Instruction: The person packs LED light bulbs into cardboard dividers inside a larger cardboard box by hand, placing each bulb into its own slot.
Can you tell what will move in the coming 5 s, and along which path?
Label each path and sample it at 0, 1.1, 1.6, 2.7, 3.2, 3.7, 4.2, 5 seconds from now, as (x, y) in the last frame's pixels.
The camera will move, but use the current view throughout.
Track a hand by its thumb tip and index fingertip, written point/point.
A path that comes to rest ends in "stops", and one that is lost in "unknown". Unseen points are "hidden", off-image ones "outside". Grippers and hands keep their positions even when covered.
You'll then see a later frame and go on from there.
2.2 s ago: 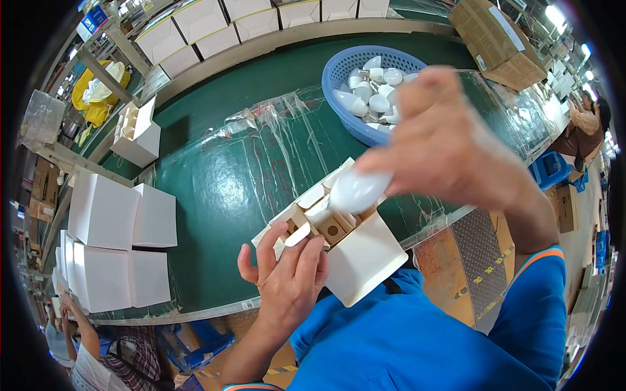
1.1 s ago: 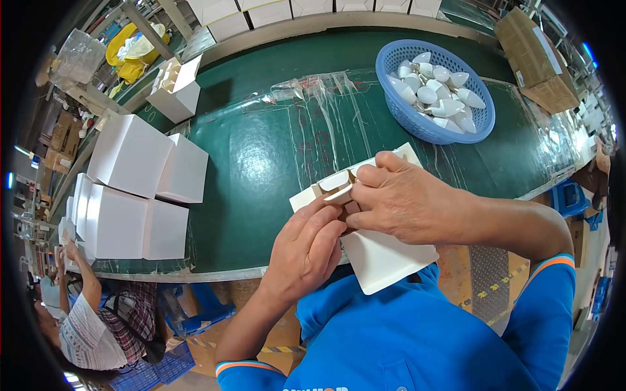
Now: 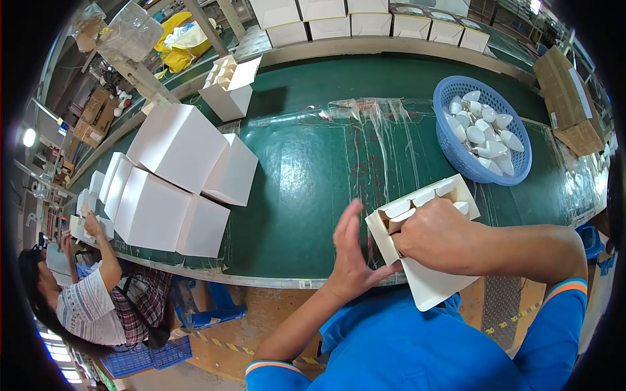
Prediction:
white carton with six compartments: (425, 233) (418, 229) (397, 227) (242, 73) stops
white carton with six compartments: (178, 149) (178, 149) (178, 149) (178, 149) (178, 149) (181, 147) (356, 185) (397, 201)
white candle LED bulb: hidden (506, 112) (522, 144) hidden hidden hidden hidden (506, 141)
left hand: (398, 261)/(363, 216) (406, 253)/(390, 216) (387, 244)/(373, 216) (260, 88)/(221, 92) (300, 86)/(260, 73) (198, 155)/(158, 120) (337, 219)/(347, 144) (395, 237)/(356, 170)
right hand: (416, 248)/(415, 244) (520, 132)/(515, 106) (529, 161)/(529, 150) (481, 249)/(478, 241) (479, 243)/(476, 234) (482, 238)/(478, 233) (480, 238)/(478, 233) (426, 208)/(411, 187)

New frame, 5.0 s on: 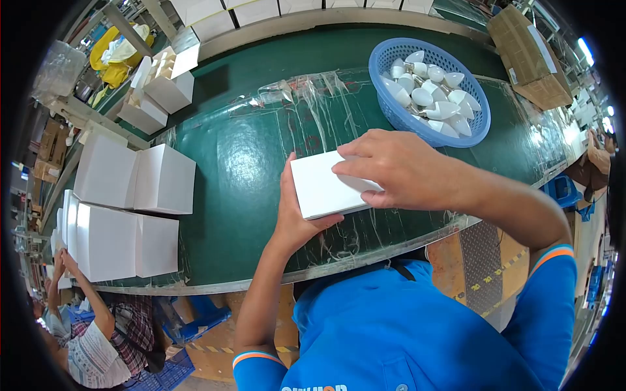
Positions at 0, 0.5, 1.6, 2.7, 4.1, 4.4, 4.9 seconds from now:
white carton with six compartments: (337, 183) (337, 184) (327, 190) (332, 197) (337, 187) stops
left hand: (343, 221)/(290, 156) (343, 220)/(295, 158) (341, 221)/(305, 173) (328, 241)/(346, 211) (344, 228)/(289, 173) (343, 228)/(290, 174) (344, 232)/(292, 178)
right hand: (367, 187)/(345, 167) (370, 191)/(349, 172) (349, 186)/(329, 159) (372, 238)/(360, 220) (353, 189)/(332, 174) (319, 216)/(286, 195) (333, 190)/(310, 181)

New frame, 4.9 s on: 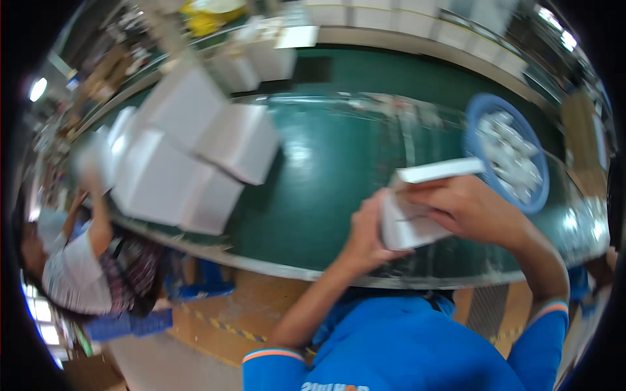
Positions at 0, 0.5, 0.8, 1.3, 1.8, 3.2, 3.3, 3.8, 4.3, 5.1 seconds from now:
white carton with six compartments: (423, 207) (406, 223) (443, 205) (473, 199) (460, 199) (445, 233) (443, 233) (439, 234) (441, 242) (430, 240)
left hand: (410, 253)/(384, 188) (398, 268)/(381, 224) (423, 292)/(425, 268) (461, 232)/(476, 220) (435, 233)/(436, 173) (426, 264)/(399, 202) (424, 264)/(396, 203) (422, 264)/(397, 204) (426, 264)/(402, 202) (422, 269)/(409, 228)
right hand: (433, 213)/(418, 199) (449, 223)/(435, 192) (417, 248)/(405, 193) (475, 256)/(477, 244) (487, 213)/(507, 175) (476, 226)/(477, 218) (475, 227)/(477, 219) (466, 226)/(468, 217) (458, 226)/(460, 213) (439, 232)/(438, 217)

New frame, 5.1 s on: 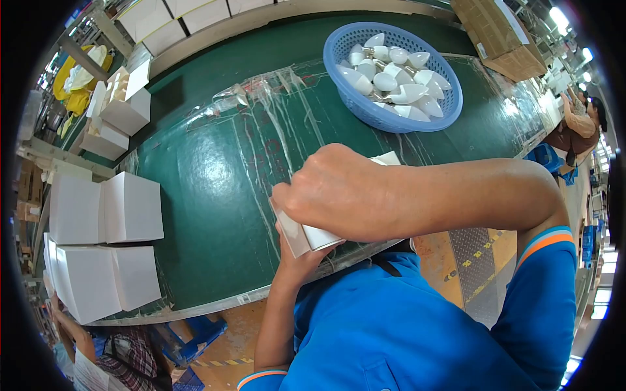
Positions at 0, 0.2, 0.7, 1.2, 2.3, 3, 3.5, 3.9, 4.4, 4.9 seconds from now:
white carton with six compartments: (328, 217) (321, 218) (349, 216) (352, 199) (340, 196) (342, 202) (341, 203) (341, 204) (344, 196) (328, 231)
left hand: (344, 244)/(311, 208) (343, 237)/(315, 208) (342, 238)/(301, 194) (346, 236)/(292, 185) (338, 241)/(291, 194) (344, 239)/(291, 190) (345, 239)/(290, 187) (339, 237)/(292, 190) (337, 229)/(292, 187) (319, 293)/(266, 231)
right hand: (316, 214)/(307, 198) (317, 216)/(306, 198) (314, 193)/(303, 180) (398, 214)/(391, 207) (386, 205)/(387, 196) (372, 229)/(367, 219) (353, 234)/(348, 220) (339, 239)/(333, 231) (331, 243)/(325, 230) (383, 230)/(373, 224)

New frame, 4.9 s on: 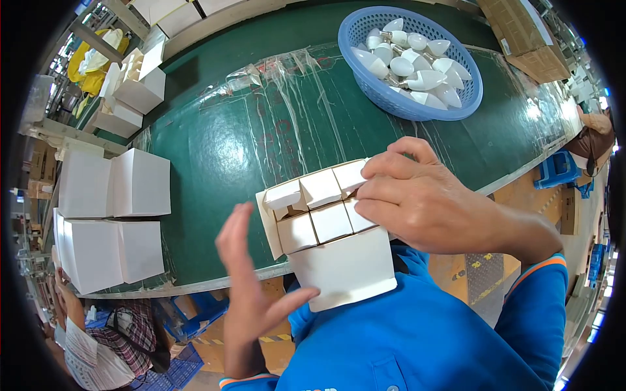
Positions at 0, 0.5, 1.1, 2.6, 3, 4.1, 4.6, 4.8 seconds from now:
white carton with six compartments: (328, 215) (333, 210) (352, 208) (347, 208) stops
left hand: (316, 279)/(265, 211) (321, 204)/(317, 172) (331, 202)/(311, 201) (318, 212)/(340, 188) (319, 213)/(339, 189) (323, 214)/(339, 192) (321, 218)/(344, 189) (323, 223)/(342, 189)
right hand: (386, 219)/(376, 211) (388, 201)/(379, 190) (379, 176)/(381, 176) (369, 182)/(367, 177) (370, 178)/(366, 173) (382, 178)/(383, 169) (381, 190)/(378, 181) (372, 181)/(371, 175)

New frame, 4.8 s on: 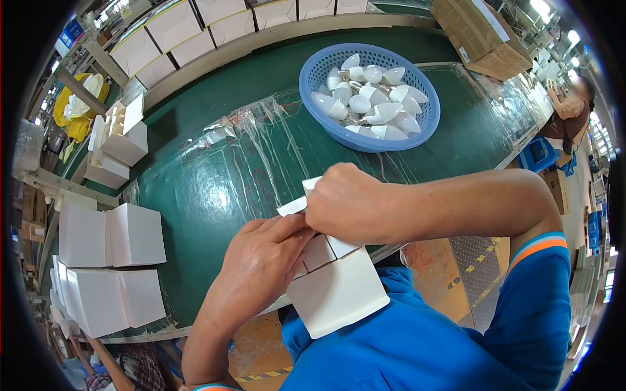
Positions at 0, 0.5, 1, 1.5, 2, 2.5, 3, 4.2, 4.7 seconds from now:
left hand: (301, 261)/(313, 230) (299, 256)/(313, 231) (299, 262)/(312, 235) (298, 262)/(313, 234) (300, 258)/(310, 233) (300, 260)/(312, 231) (302, 257)/(313, 228) (288, 259)/(292, 241) (290, 259)/(291, 238)
right hand: (339, 219)/(338, 213) (345, 223)/(348, 216) (388, 125)/(374, 106) (397, 120)/(381, 108) (380, 128)/(373, 109) (339, 223)/(339, 215) (340, 213)/(339, 210) (323, 249)/(328, 241) (316, 239)/(318, 231)

